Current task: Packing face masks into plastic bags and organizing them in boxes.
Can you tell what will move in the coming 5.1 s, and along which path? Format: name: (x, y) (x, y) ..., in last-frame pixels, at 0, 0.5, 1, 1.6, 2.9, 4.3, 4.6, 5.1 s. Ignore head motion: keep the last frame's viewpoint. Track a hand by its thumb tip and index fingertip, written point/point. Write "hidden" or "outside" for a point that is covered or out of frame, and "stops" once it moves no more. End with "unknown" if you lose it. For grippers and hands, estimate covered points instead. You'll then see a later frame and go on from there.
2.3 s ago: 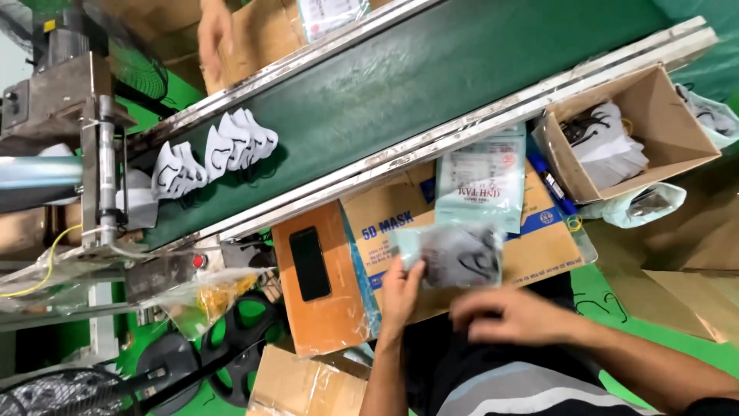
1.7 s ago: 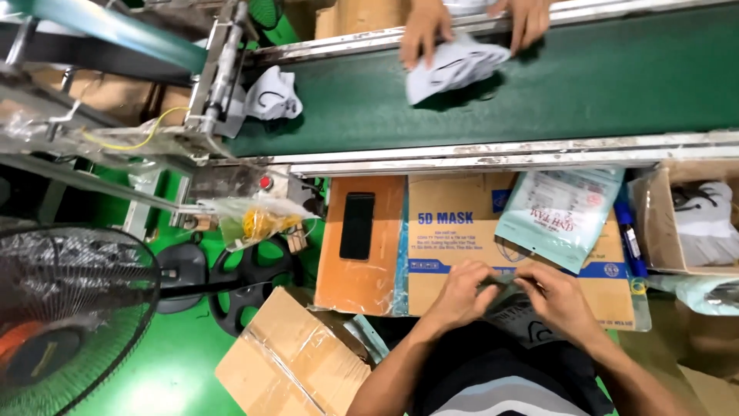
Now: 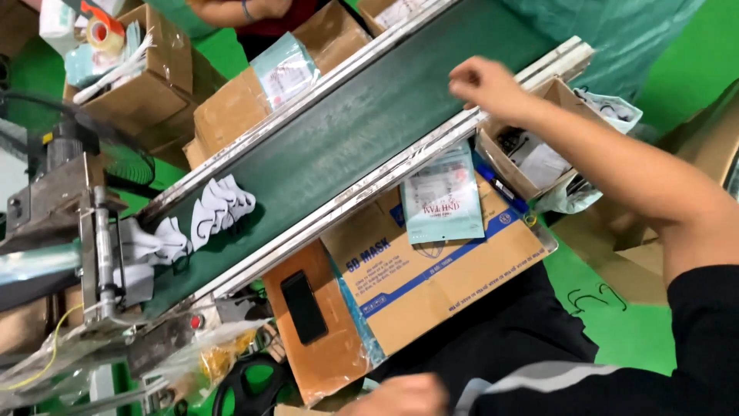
stack of white masks with black loops: (222, 208) (222, 208) (222, 208) (222, 208) (377, 262) (439, 271) (419, 269) (431, 267)
teal printed plastic mask bag: (442, 196) (442, 196) (442, 196) (442, 196) (442, 196) (423, 219) (408, 222) (440, 213)
left hand: outside/(414, 415) (619, 389)/(635, 378) (675, 347)/(695, 320) (318, 211)/(278, 174) (396, 283)/(340, 250) (433, 276)/(435, 272) (426, 280)/(422, 272) (429, 296)/(428, 286)
right hand: (460, 80)/(458, 73) (430, 130)/(431, 104) (438, 132)/(438, 107) (451, 136)/(451, 119) (401, 269)/(386, 230) (446, 228)/(448, 224) (434, 265)/(436, 248) (447, 253)/(444, 236)

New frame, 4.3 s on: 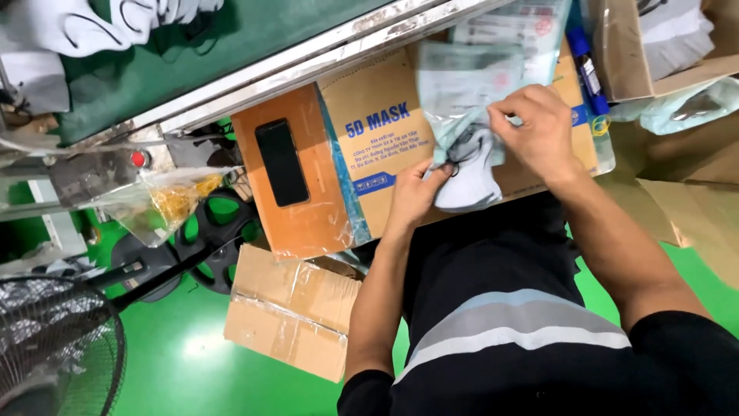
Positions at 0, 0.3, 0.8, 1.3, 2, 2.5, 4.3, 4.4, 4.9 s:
stack of white masks with black loops: (471, 171) (460, 169) (468, 160) (444, 157) (467, 209) (465, 218) hidden hidden hidden
teal printed plastic mask bag: (471, 95) (454, 97) (495, 88) (446, 157) (464, 202) (463, 218) hidden hidden hidden
left hand: (450, 168)/(452, 163) (445, 174)/(439, 162) (441, 192)/(440, 178) (400, 195)/(408, 180) (446, 209)/(435, 189) (443, 218)/(441, 206) (367, 176)/(360, 182) (367, 174)/(361, 180) (364, 164)/(357, 169)
right hand: (492, 112)/(499, 107) (469, 164)/(484, 144) (481, 146)/(480, 122) (427, 217)/(423, 201) (461, 189)/(463, 177) (464, 195)/(458, 192) unknown

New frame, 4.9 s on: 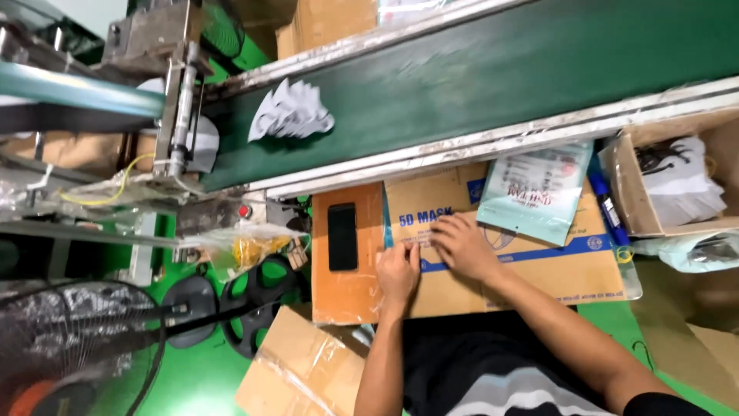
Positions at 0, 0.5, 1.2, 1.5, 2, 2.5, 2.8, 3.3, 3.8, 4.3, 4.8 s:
stack of white masks with black loops: (291, 112) (291, 112) (372, 142) (450, 249) (429, 234) (436, 246) (445, 250) (431, 229) (474, 246) (469, 254) (488, 255)
teal printed plastic mask bag: (535, 191) (535, 191) (535, 191) (535, 191) (535, 191) (535, 191) (535, 191) (535, 191) (496, 200) (467, 200) (501, 201)
left hand: (418, 244)/(412, 248) (365, 151)/(324, 115) (372, 148)/(376, 141) (448, 254)/(461, 229) (440, 255)/(408, 218) (443, 262)/(409, 225) (453, 268)/(417, 226) (423, 239)/(415, 228) (466, 250)/(471, 240) (462, 250)/(459, 240) (458, 262)/(453, 244)
right hand: (438, 246)/(434, 237) (443, 246)/(441, 239) (440, 238)/(443, 218) (462, 238)/(458, 216) (454, 263)/(448, 211) (460, 263)/(460, 211) (462, 261)/(454, 232) (524, 221)/(523, 206) (493, 255)/(489, 242) (477, 250)/(479, 236) (485, 241)/(484, 225)

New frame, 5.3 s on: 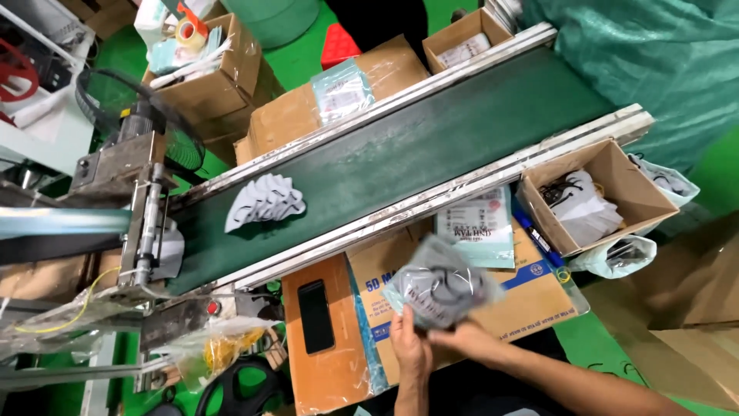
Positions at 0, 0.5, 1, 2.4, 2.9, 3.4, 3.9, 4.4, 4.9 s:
stack of white masks with black loops: (441, 285) (477, 330) (475, 347) (467, 359) (471, 354) (529, 134) hidden hidden hidden
teal printed plastic mask bag: (441, 283) (469, 321) (467, 339) (459, 342) (465, 337) (514, 136) hidden hidden hidden
stack of white masks with black loops: (266, 201) (266, 201) (266, 201) (266, 201) (266, 201) (266, 201) (275, 200) (431, 291) (410, 316)
left hand: (400, 308)/(405, 291) (446, 325)/(441, 311) (443, 336)/(444, 327) (432, 352)/(432, 345) (430, 348)/(428, 342) (354, 285)/(346, 288) (290, 211)/(279, 187) (422, 308)/(437, 282) (419, 345)/(395, 312)
right hand: (434, 329)/(429, 312) (455, 312)/(453, 302) (458, 327)/(456, 320) (447, 346)/(447, 337) (455, 332)/(448, 326) (522, 193)/(513, 184) (498, 299)/(499, 282) (447, 293)/(440, 266) (426, 346)/(417, 289)

